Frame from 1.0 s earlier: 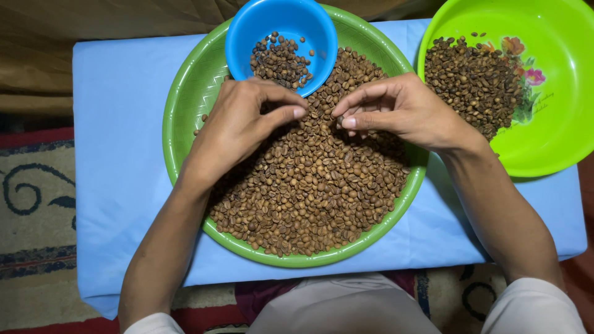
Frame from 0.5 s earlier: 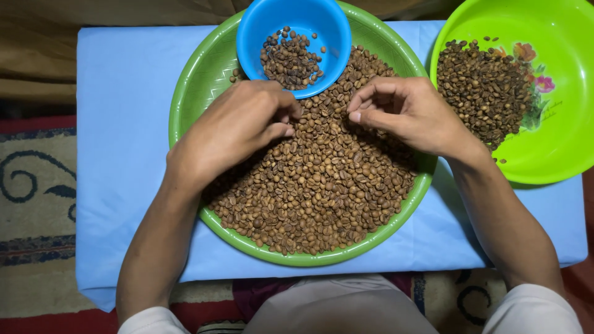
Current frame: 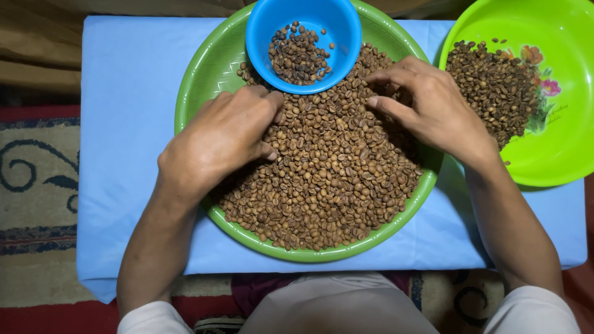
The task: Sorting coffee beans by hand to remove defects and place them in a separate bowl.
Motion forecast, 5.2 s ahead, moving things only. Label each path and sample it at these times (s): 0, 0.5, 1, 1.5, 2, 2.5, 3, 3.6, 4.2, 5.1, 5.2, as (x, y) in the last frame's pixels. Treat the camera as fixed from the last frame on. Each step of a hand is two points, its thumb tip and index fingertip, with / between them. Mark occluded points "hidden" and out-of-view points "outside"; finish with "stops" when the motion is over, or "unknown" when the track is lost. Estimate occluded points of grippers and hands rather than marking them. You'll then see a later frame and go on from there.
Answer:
left hand: (270, 158)/(266, 120) (309, 160)/(312, 158) (309, 140)/(302, 140) (306, 150)/(310, 146) (282, 120)/(272, 120) (324, 144)/(325, 151) (317, 122)/(344, 112) (314, 121)/(345, 114) (308, 160)/(308, 149) (305, 148)/(296, 149) (320, 160)/(307, 150)
right hand: (371, 102)/(368, 79) (362, 139)/(344, 127) (373, 131)/(356, 114) (361, 151)/(342, 133) (347, 171)/(334, 151) (363, 143)/(350, 138) (367, 138)/(340, 123) (367, 139)/(343, 122) (351, 165)/(343, 149) (354, 148)/(349, 144) (354, 148)/(349, 144)

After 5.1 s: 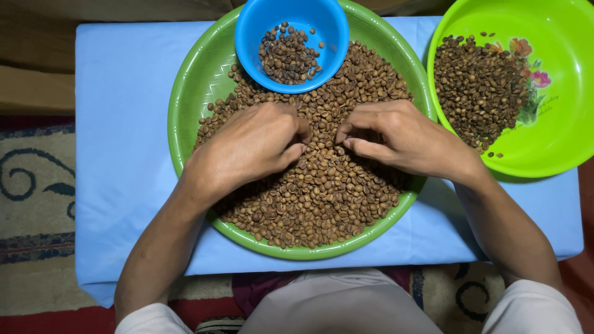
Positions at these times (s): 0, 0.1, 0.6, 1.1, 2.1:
left hand: (298, 146)/(289, 147) (313, 157)/(301, 147) (307, 124)/(292, 129) (279, 72)/(286, 49) (310, 154)/(309, 149)
right hand: (346, 144)/(342, 141) (346, 144)/(342, 141) (344, 144)/(338, 142) (315, 152)/(315, 138) (342, 137)/(327, 128)

